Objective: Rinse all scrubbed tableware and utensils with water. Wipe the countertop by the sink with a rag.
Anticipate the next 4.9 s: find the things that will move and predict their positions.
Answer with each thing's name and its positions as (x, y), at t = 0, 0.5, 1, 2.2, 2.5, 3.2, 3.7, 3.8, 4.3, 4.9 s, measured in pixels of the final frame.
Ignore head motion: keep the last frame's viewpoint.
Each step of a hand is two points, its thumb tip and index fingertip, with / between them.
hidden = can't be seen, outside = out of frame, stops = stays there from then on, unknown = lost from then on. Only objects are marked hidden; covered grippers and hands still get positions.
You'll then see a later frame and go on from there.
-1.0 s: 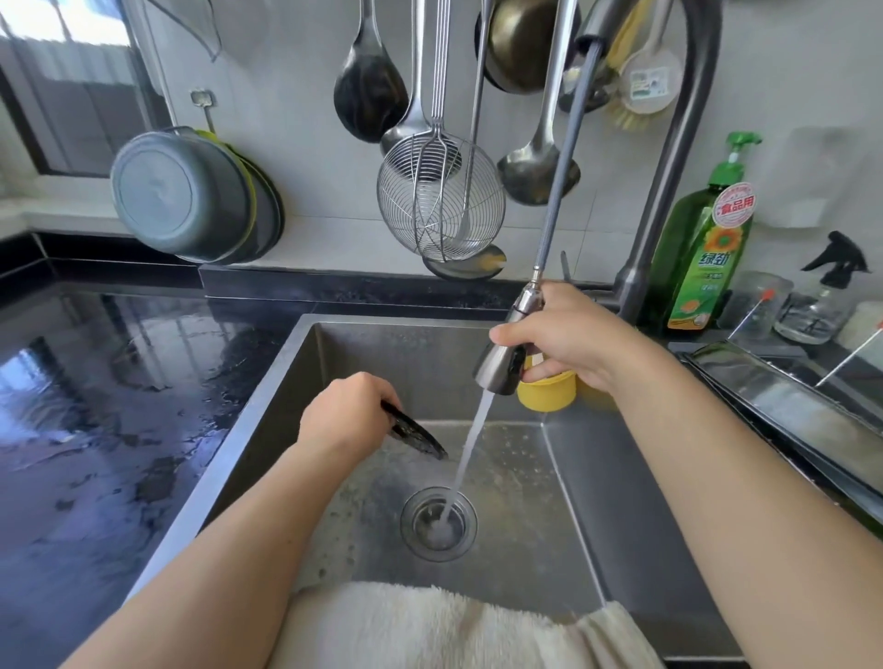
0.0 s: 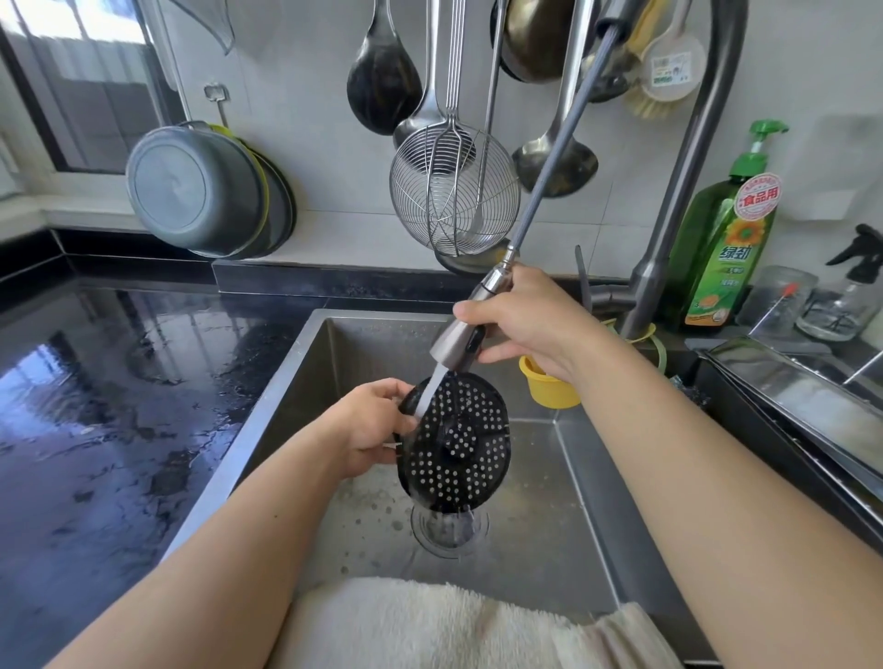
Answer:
black perforated round strainer plate: (454, 441) (454, 428) (411, 474) (863, 449) outside hidden hidden hidden hidden hidden
pull-out faucet spray head: (466, 326) (520, 328) (565, 98) (565, 98) (565, 98) (565, 98) (565, 98) (565, 98) hidden hidden
white rag: (455, 629) (455, 629) (455, 629) (455, 629) (455, 629) (455, 629) (527, 619) (410, 614) outside (152, 500)
stainless steel tray: (803, 403) (803, 403) hidden outside outside outside outside outside hidden hidden
left hand: (409, 430)/(426, 409) (402, 413)/(420, 397) (386, 417)/(403, 417) (783, 396)/(806, 396) (863, 425)/(839, 435) (503, 555)/(525, 540) outside/(570, 612) outside/(434, 617) outside (78, 517)/(98, 455)
right hand: (452, 310)/(469, 292) (496, 317)/(517, 301) (593, 306)/(589, 279) outside outside (724, 496)/(724, 385) outside/(549, 627) outside/(432, 632) outside (129, 543)/(125, 485)

